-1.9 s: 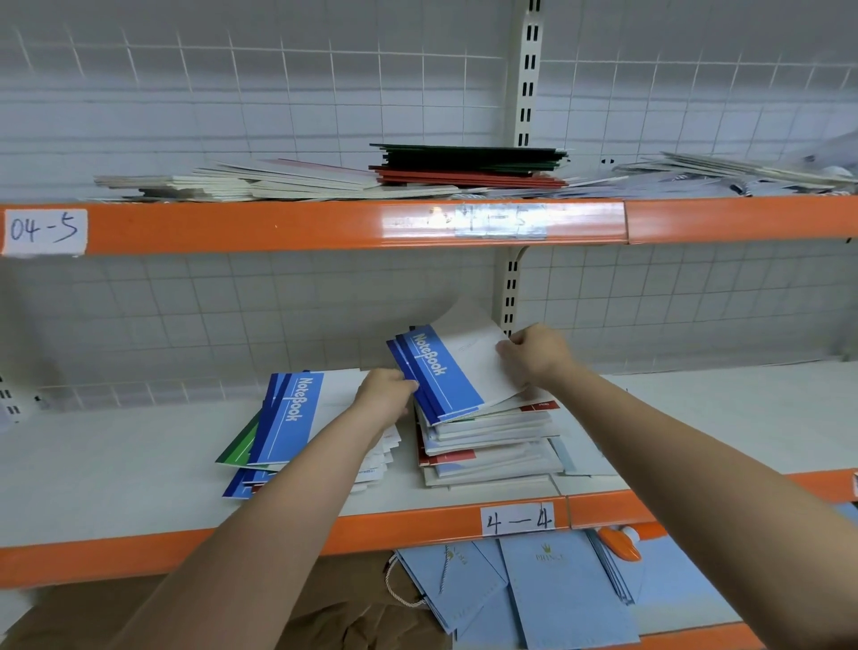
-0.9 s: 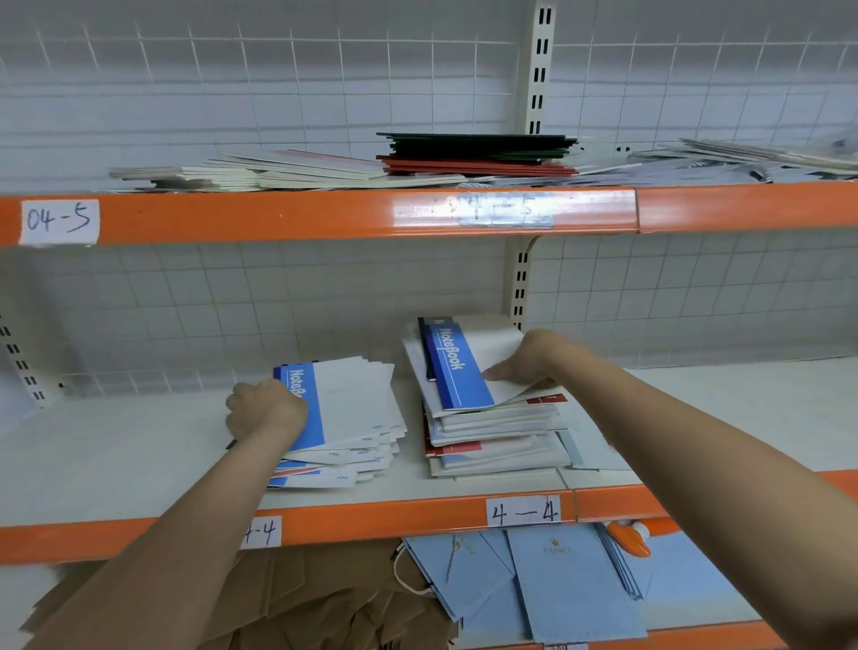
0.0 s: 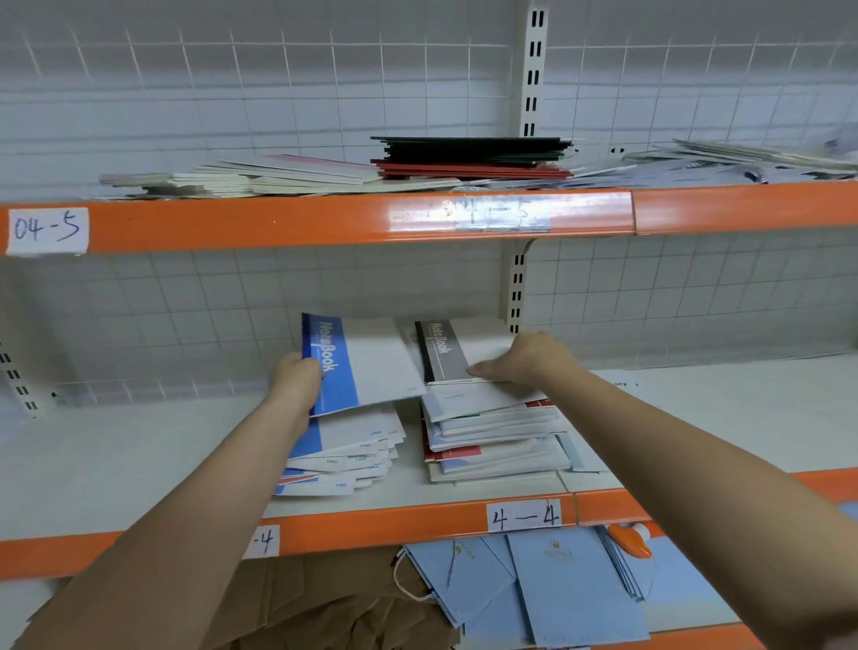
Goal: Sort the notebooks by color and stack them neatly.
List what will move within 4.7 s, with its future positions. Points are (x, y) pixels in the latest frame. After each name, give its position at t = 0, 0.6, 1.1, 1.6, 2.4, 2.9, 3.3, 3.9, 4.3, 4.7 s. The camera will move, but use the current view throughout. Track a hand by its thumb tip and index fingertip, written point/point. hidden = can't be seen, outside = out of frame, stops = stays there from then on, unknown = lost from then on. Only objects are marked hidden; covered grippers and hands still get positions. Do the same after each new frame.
blue and white notebook: (362, 360) (344, 402) (329, 417) (329, 417) hidden hidden hidden hidden hidden hidden
gray and white notebook: (466, 348) (472, 348) (467, 338) (354, 375) (318, 395) hidden hidden hidden hidden hidden
gray and white notebook: hidden hidden hidden (474, 352) (423, 343) (339, 397) (333, 412) (333, 412) hidden hidden
gray and white notebook: hidden hidden hidden hidden hidden (473, 351) (474, 345) (377, 362) (330, 402) (323, 403)
white notebook with small photo collage: (472, 395) (472, 395) (472, 395) (472, 395) (472, 395) (472, 395) (472, 395) (472, 395) (472, 395) (472, 363)
left hand: (317, 374)/(321, 372) (323, 390)/(318, 387) (391, 364)/(395, 378) (312, 380)/(316, 381) (395, 355)/(400, 358) (304, 388)/(300, 388) (298, 393)/(287, 378) (340, 377)/(338, 369) (303, 404)/(270, 397) (379, 377)/(372, 378)
right hand: (469, 364)/(514, 362) (528, 350)/(528, 353) (532, 324)/(526, 327) (472, 368)/(517, 365) (475, 337)/(471, 334) (478, 370)/(526, 355) (518, 353)/(512, 345) (483, 355)/(496, 364) (491, 375)/(541, 361) (520, 367)/(541, 365)

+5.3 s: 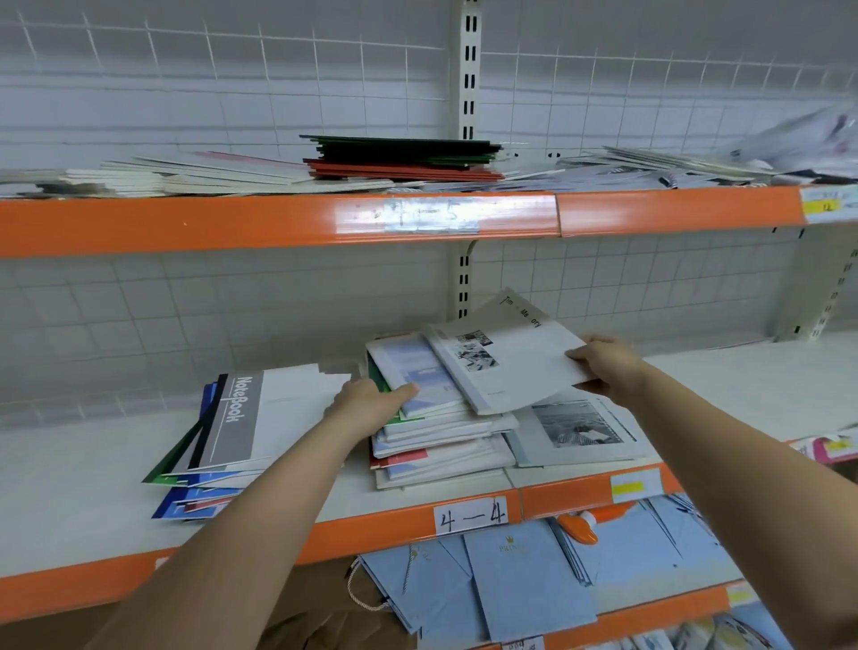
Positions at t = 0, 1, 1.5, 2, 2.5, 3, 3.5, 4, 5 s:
white notebook with small photo collage: (507, 354) (561, 412) (540, 398) stops
pale blue Fine Day notebook: (413, 373) (413, 373) (429, 363) (419, 353) (370, 352) (152, 388) (93, 499) (78, 488) (78, 488)
red and white notebook: hidden hidden hidden hidden hidden (421, 367) (421, 367) (424, 363) (272, 407)
left hand: (417, 383)/(390, 399) (438, 380)/(386, 378) (402, 372)/(386, 365) (383, 367)/(381, 362) (328, 380)/(327, 363) (91, 416)/(97, 402) (36, 518)/(35, 516) (58, 496)/(32, 494) (251, 413)/(220, 400)
right hand: (569, 355)/(568, 351) (595, 427)/(593, 424) (492, 357)/(510, 376) (438, 357)/(460, 368) (405, 358)/(414, 356) (417, 377)/(469, 378) (411, 382)/(488, 365) (482, 367)/(477, 376) (426, 385)/(484, 374)

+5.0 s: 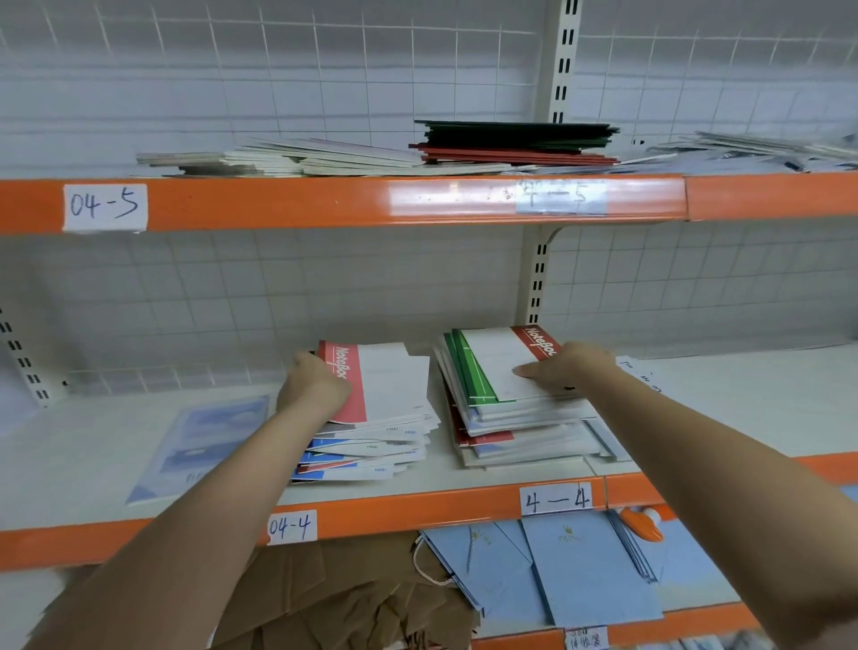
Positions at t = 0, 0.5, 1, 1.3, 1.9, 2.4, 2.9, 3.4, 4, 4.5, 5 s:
red and white notebook: (367, 382) (342, 368) hidden hidden hidden hidden hidden hidden hidden hidden hidden
dark red and white notebook: (515, 359) (463, 326) (380, 377) (387, 386) (387, 386) hidden hidden hidden hidden hidden hidden
green and white notebook: (479, 383) (479, 383) (479, 383) (515, 355) (419, 338) (368, 380) (361, 379) (361, 379) hidden hidden hidden
green and white notebook: hidden hidden hidden hidden (499, 374) (499, 374) (500, 364) (500, 359) (370, 375) (357, 383) (357, 383)
notebook with blue and yellow painting: hidden hidden hidden hidden hidden hidden hidden hidden (507, 363) (499, 347) (406, 325)
left hand: (347, 387)/(317, 374) (419, 327)/(404, 344) (337, 371)/(331, 368) (338, 375)/(313, 351) (389, 347)/(389, 335) (337, 386)/(312, 372) (402, 361)/(408, 383) (456, 378)/(451, 379) (330, 382)/(306, 373) (453, 362)/(451, 379) (360, 345)/(371, 336)
right hand: (511, 369)/(566, 362) (508, 325)/(511, 326) (504, 366)/(553, 363) (515, 363)/(553, 349) (486, 334)/(477, 345) (498, 370)/(549, 360) (543, 361)/(555, 360) (538, 361)/(549, 368) (541, 370)/(553, 372) (537, 344)/(533, 338) (512, 352)/(528, 358)

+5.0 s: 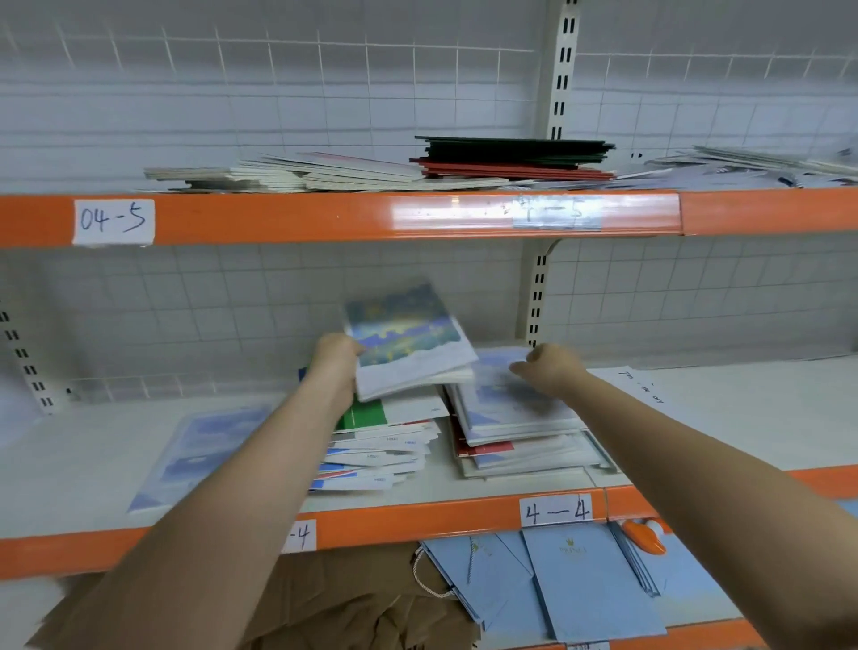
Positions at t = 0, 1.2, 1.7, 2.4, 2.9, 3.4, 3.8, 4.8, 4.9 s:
notebook with blue and yellow painting: (406, 339) (174, 468) (174, 468) (174, 468) hidden hidden hidden hidden hidden
pale blue Fine Day notebook: (509, 390) (500, 378) (444, 346) (198, 426) (224, 449) (224, 449) (224, 449) hidden hidden
pale blue plastic-covered notebook: hidden hidden (497, 404) (497, 404) (486, 374) (425, 340) (265, 366) (213, 444) (204, 447)
white Time Memory notebook: hidden hidden hidden hidden (475, 409) (475, 409) (475, 409) (514, 385) (519, 385)
left hand: (362, 355)/(373, 346) (277, 348)/(287, 348) (416, 360)/(412, 347) (167, 440)/(162, 438) (234, 399)/(210, 398) (404, 349)/(399, 341) (245, 369)/(247, 367) (185, 459)/(181, 445) (199, 446)/(183, 423)
right hand: (512, 363)/(529, 369) (549, 358)/(551, 354) (501, 339)/(492, 342) (505, 404)/(543, 394) (524, 364)/(530, 353) (474, 334)/(464, 334) (506, 401)/(552, 392) (574, 379)/(576, 380) (578, 383)/(575, 377)

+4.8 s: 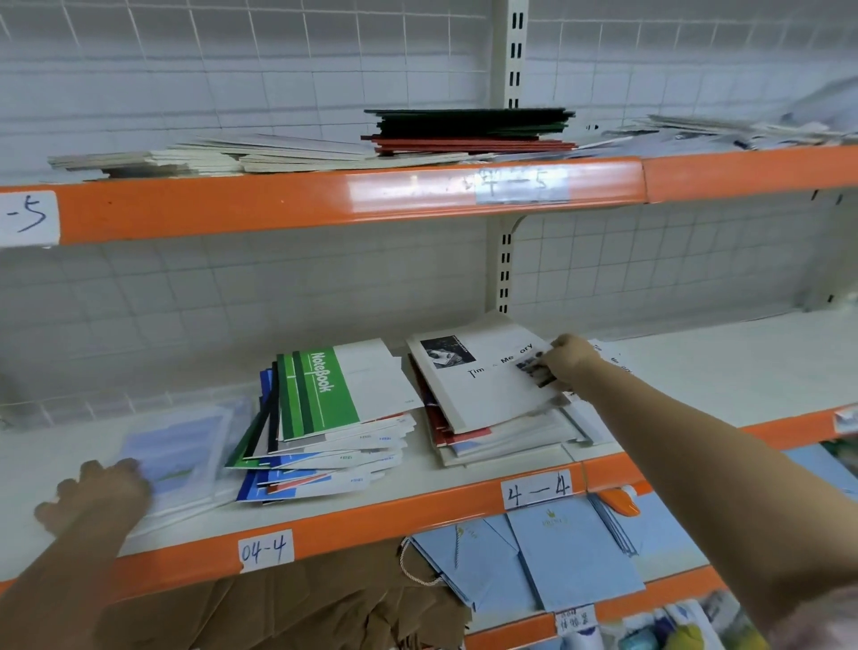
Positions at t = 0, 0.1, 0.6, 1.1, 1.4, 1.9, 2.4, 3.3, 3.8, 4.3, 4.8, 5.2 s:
white Time Memory notebook: (487, 371) (494, 371) (604, 349) (636, 375) (615, 371) stops
green and white notebook: hidden hidden (477, 379) (477, 379) (477, 379) (477, 379) (486, 378) (374, 341) (344, 388) (319, 386) hidden hidden
green and white notebook: hidden hidden hidden hidden hidden hidden hidden (489, 378) (486, 377) (448, 325) (349, 382) (350, 381)
gray and white notebook: hidden hidden hidden hidden hidden hidden hidden hidden hidden (496, 385) (496, 385) (495, 362)
left hand: (138, 481)/(133, 466) (154, 465)/(132, 442) (299, 332)/(297, 350) (351, 348)/(352, 367) (384, 346)/(376, 349) (348, 382)/(318, 382) (339, 387)/(318, 380) (347, 354)/(350, 339) (310, 387)/(282, 361) (422, 333)/(428, 333) (308, 383)/(300, 388) (345, 364)/(319, 345)
right hand: (545, 357)/(547, 357) (549, 360)/(546, 355) (624, 353)/(611, 337) (661, 377)/(646, 354) (561, 365)/(565, 361) (483, 382)/(526, 364) (490, 383)/(522, 380) (487, 351)/(503, 358) (506, 380)/(531, 358) (494, 320)/(490, 314) (489, 392)/(528, 369) (527, 347)/(525, 343)

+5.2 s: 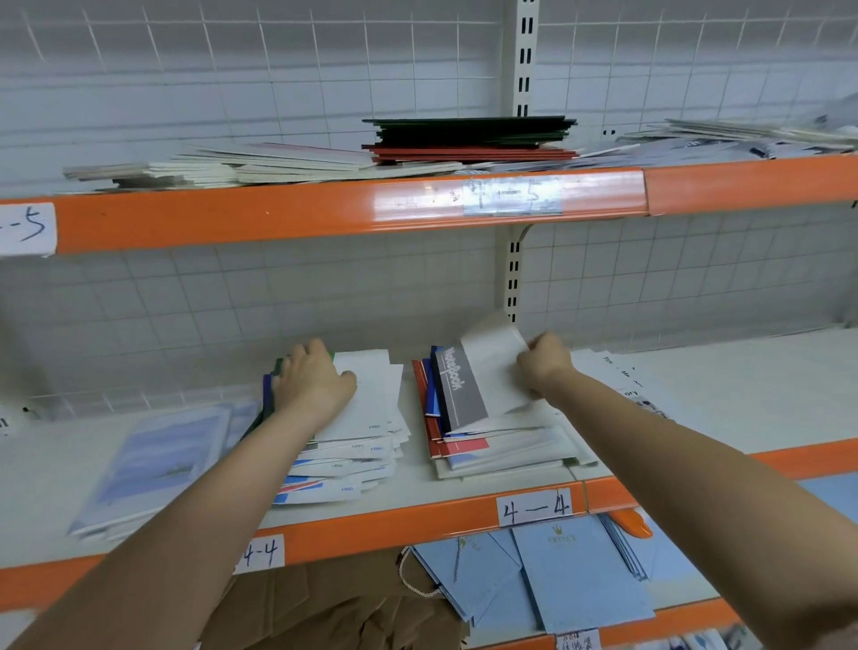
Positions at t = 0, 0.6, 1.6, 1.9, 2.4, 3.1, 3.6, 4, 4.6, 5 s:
gray and white notebook: (485, 377) (466, 334) (329, 385) (329, 385) hidden hidden hidden hidden hidden hidden
gray and white notebook: hidden (501, 409) (484, 357) (420, 340) (342, 374) (318, 408) (318, 408) (318, 408) (318, 408) hidden
blue and white notebook: hidden hidden hidden (471, 387) (471, 387) (471, 387) (479, 378) (460, 352) (371, 348) (315, 388)
left hand: (343, 371)/(319, 351) (426, 362)/(430, 353) (309, 383)/(284, 366) (390, 345)/(387, 355) (298, 373)/(307, 369) (280, 402)/(276, 393) (291, 387)/(289, 395) (313, 375)/(297, 378) (334, 360)/(342, 360) (278, 383)/(276, 387)
right hand: (529, 359)/(528, 355) (520, 331)/(511, 319) (528, 343)/(525, 341) (473, 336)/(467, 331) (473, 407)/(514, 402) (476, 406)/(514, 391) (529, 378)/(529, 371) (524, 352)/(513, 335) (449, 349)/(443, 351) (489, 413)/(533, 401)

